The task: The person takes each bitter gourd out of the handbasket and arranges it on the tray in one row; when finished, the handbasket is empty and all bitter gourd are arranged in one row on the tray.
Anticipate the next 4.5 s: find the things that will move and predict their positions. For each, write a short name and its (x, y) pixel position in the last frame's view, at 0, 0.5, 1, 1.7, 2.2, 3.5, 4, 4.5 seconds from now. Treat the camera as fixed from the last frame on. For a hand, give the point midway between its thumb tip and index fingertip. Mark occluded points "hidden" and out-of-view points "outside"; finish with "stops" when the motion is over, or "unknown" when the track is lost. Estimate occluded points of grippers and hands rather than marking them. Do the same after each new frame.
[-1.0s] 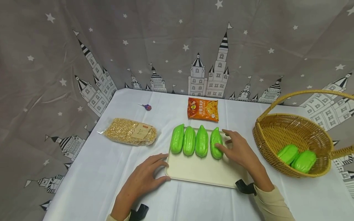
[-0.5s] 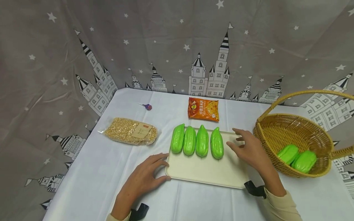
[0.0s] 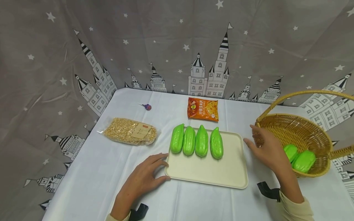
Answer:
green bitter gourd: (290, 152) (290, 152) (290, 152) (285, 152) (280, 146) (284, 135) (265, 133) (248, 138)
right hand: (241, 134) (258, 135) (272, 139) (276, 143) (273, 144) (277, 133) (259, 133) (241, 138)

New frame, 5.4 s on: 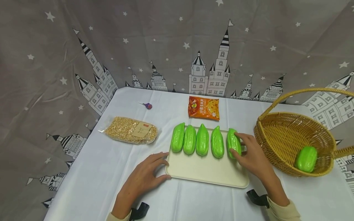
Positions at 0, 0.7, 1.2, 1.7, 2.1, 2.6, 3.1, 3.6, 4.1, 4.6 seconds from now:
green bitter gourd: (234, 144) (228, 144) stops
green bitter gourd: (306, 159) (306, 159) (306, 159) (306, 159) (306, 159) (306, 158) (305, 157) (304, 155) (302, 153) (300, 151)
right hand: (227, 142) (220, 142) (220, 141) (227, 140) (247, 137) (280, 135) (291, 141) (293, 146) (293, 148) (290, 147)

